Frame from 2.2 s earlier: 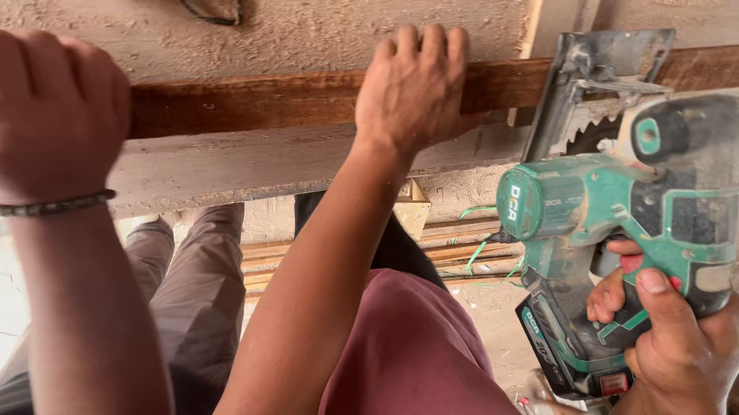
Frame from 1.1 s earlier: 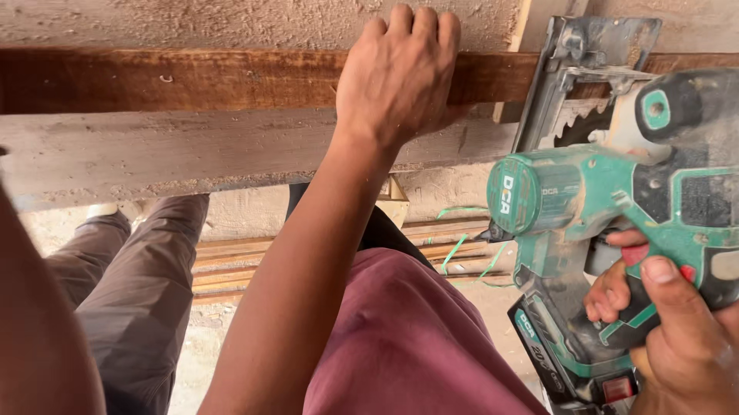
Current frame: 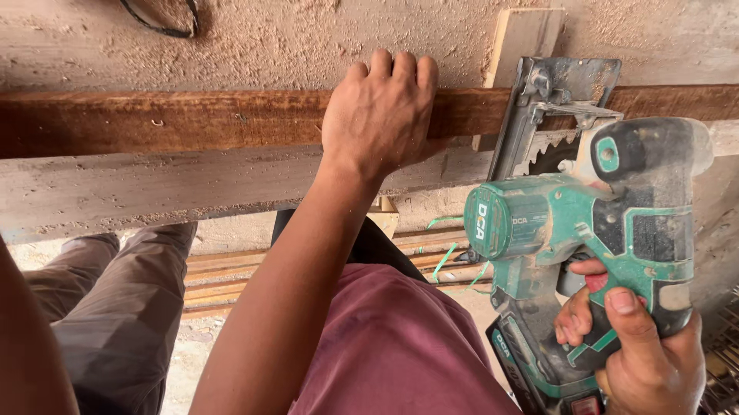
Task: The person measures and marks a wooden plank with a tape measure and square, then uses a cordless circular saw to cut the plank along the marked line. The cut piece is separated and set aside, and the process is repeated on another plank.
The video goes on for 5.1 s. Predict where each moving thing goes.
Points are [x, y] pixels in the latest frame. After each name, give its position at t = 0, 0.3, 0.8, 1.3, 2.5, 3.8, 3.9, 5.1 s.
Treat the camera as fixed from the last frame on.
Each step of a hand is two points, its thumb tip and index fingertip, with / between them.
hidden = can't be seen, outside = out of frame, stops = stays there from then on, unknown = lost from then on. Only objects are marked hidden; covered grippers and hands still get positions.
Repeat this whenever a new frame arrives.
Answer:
green cordless circular saw: [583, 225] [580, 221] [571, 225] [577, 220] [574, 222] [567, 218] [566, 216] [564, 223]
dark brown wooden plank: [283, 119] [272, 116] [268, 117] [241, 124] [250, 117] [247, 122] [242, 123] [237, 121]
left hand: [447, 139]/[409, 75] [420, 93]/[405, 67] [439, 127]/[395, 77] [389, 152]/[333, 38] [359, 139]/[334, 73] [357, 141]/[325, 81] [358, 142]/[326, 82] [351, 138]/[319, 77]
right hand: [615, 291]/[589, 268] [611, 280]/[583, 259] [596, 288]/[571, 261] [607, 269]/[576, 255] [604, 269]/[580, 261] [590, 269]/[574, 270] [591, 270]/[575, 271] [588, 281]/[574, 287]

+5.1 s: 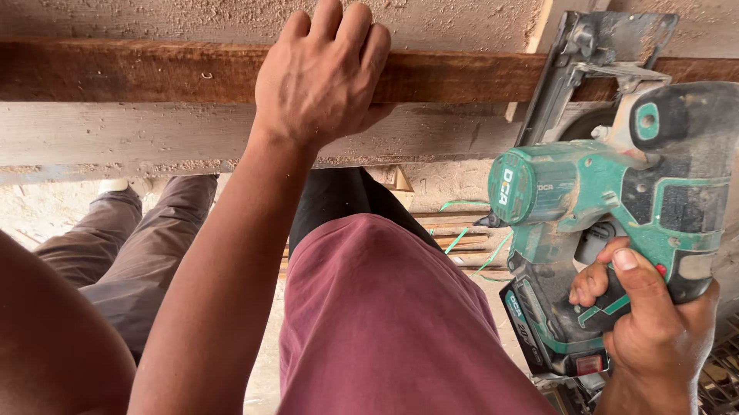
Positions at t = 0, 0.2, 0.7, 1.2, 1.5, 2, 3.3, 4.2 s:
green cordless circular saw: [606, 196] [605, 196] [611, 195] [612, 192] [612, 189] [621, 184] [633, 163] [614, 169]
left hand: [392, 99]/[368, 32] [389, 102]/[369, 33] [394, 104]/[373, 38] [391, 107]/[365, 47] [392, 103]/[362, 47] [391, 108]/[365, 53] [391, 114]/[364, 65] [395, 99]/[369, 51]
right hand: [626, 254]/[610, 260] [629, 253]/[613, 254] [632, 255]/[619, 255] [635, 260]/[624, 258] [638, 258]/[623, 264] [650, 253]/[633, 257] [661, 218]/[643, 224] [627, 232]/[615, 226]

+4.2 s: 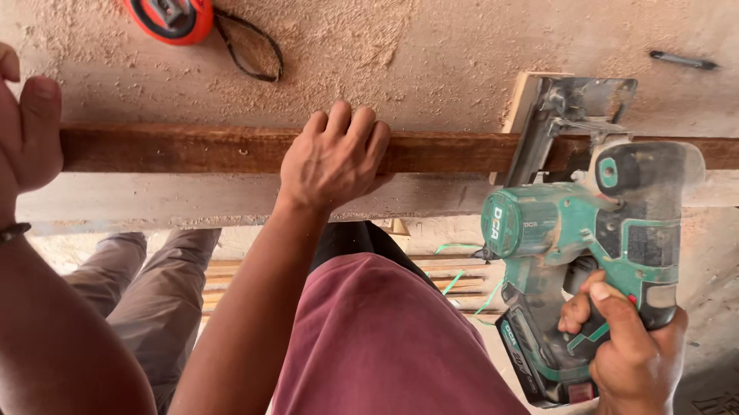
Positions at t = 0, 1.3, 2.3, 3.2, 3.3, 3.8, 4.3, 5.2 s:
green cordless circular saw: [585, 231] [560, 294] [598, 295] [581, 286] [583, 276] [572, 254] [558, 252] [572, 252]
dark brown wooden plank: [300, 151] [329, 148] [337, 139] [325, 138] [317, 137] [308, 141] [298, 143] [298, 145]
left hand: [393, 164]/[371, 125] [384, 171]/[360, 114] [378, 169]/[351, 103] [379, 168]/[354, 101] [379, 164]/[357, 98] [387, 170]/[361, 106] [385, 169]/[366, 108] [394, 171]/[372, 110]
right hand: [601, 288]/[591, 282] [590, 362]/[575, 347] [627, 362]/[618, 336] [621, 355]/[599, 339] [621, 342]/[600, 328] [609, 314]/[593, 303] [586, 304]/[574, 298] [603, 304]/[587, 302]

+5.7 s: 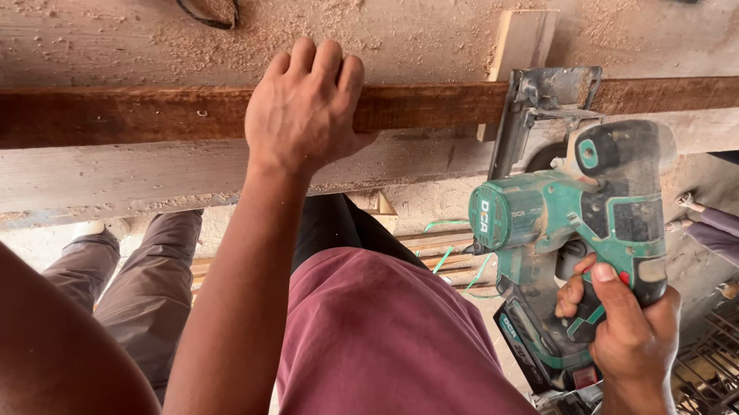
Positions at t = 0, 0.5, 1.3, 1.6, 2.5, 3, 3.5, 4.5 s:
green cordless circular saw: [566, 217] [582, 214] [584, 215] [589, 213] [590, 205] [586, 196] [593, 185] [603, 165]
dark brown wooden plank: [271, 112] [282, 112] [276, 133] [273, 135] [271, 137] [269, 137] [266, 138] [260, 135]
left hand: [375, 134]/[345, 64] [374, 124]/[346, 58] [372, 144]/[346, 88] [375, 146]/[349, 91] [377, 153]/[345, 101] [378, 157]/[341, 105] [382, 157]/[346, 112] [383, 155]/[346, 109]
right hand: [602, 265]/[583, 263] [620, 270]/[603, 272] [623, 272]/[602, 276] [629, 272]/[608, 272] [635, 268]/[615, 270] [630, 253]/[611, 256] [640, 243]/[620, 247] [656, 210]/[632, 223]

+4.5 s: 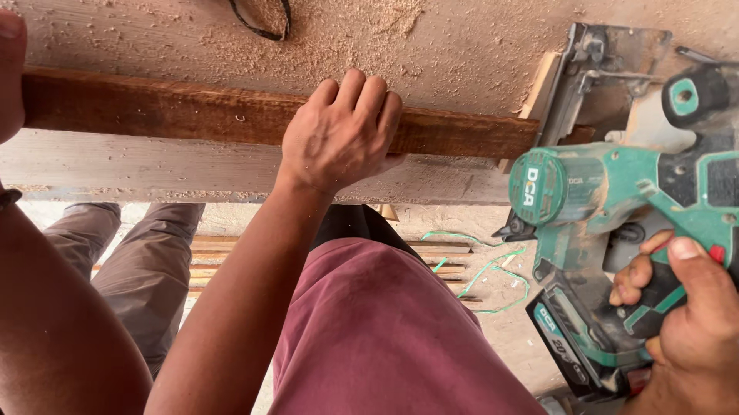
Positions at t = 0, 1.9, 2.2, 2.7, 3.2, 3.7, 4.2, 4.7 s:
green cordless circular saw: [633, 196] outside [676, 358] outside outside outside outside outside
dark brown wooden plank: [289, 119] hidden [595, 398] stops
left hand: [407, 155]/[376, 102] [676, 393]/[615, 345] [661, 361]/[602, 326] outside/[732, 206] [591, 207]/[578, 169] [306, 279]/[289, 273] [337, 261]/[326, 267] [368, 270]/[357, 286]
right hand: [683, 249]/[655, 260] outside [584, 405]/[684, 382] [612, 260]/outside outside outside outside outside

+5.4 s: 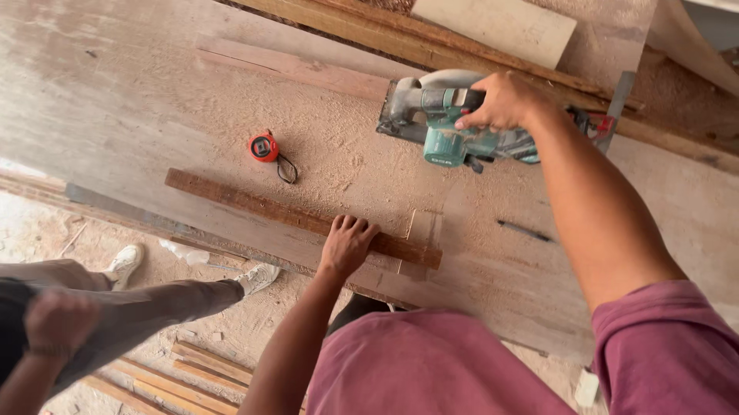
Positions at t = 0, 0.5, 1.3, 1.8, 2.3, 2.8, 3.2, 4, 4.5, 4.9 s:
green cordless circular saw: [462, 119] [464, 122] [459, 122] [455, 121] [456, 127] [445, 137] [443, 149] [450, 153] stops
dark brown wooden plank: [303, 218] [310, 210] [340, 231] [344, 234] [343, 235] [337, 236] [337, 236] [337, 245] [406, 318] [423, 299]
left hand: [374, 243]/[384, 216] [342, 256]/[350, 222] [388, 268]/[393, 238] [454, 285]/[470, 274] [466, 294]/[465, 283] [341, 306]/[330, 333] [323, 359]/[314, 394] [340, 253]/[351, 235] [342, 300]/[340, 272] [362, 299]/[362, 271]
right hand: [452, 130]/[464, 120] [455, 132]/[468, 122] [449, 129]/[457, 120] [447, 132]/[454, 120] [442, 145]/[453, 133] [428, 161]/[439, 146] [429, 184]/[438, 161] [422, 297]/[435, 253] [449, 354]/[473, 330] [460, 326]/[482, 299]

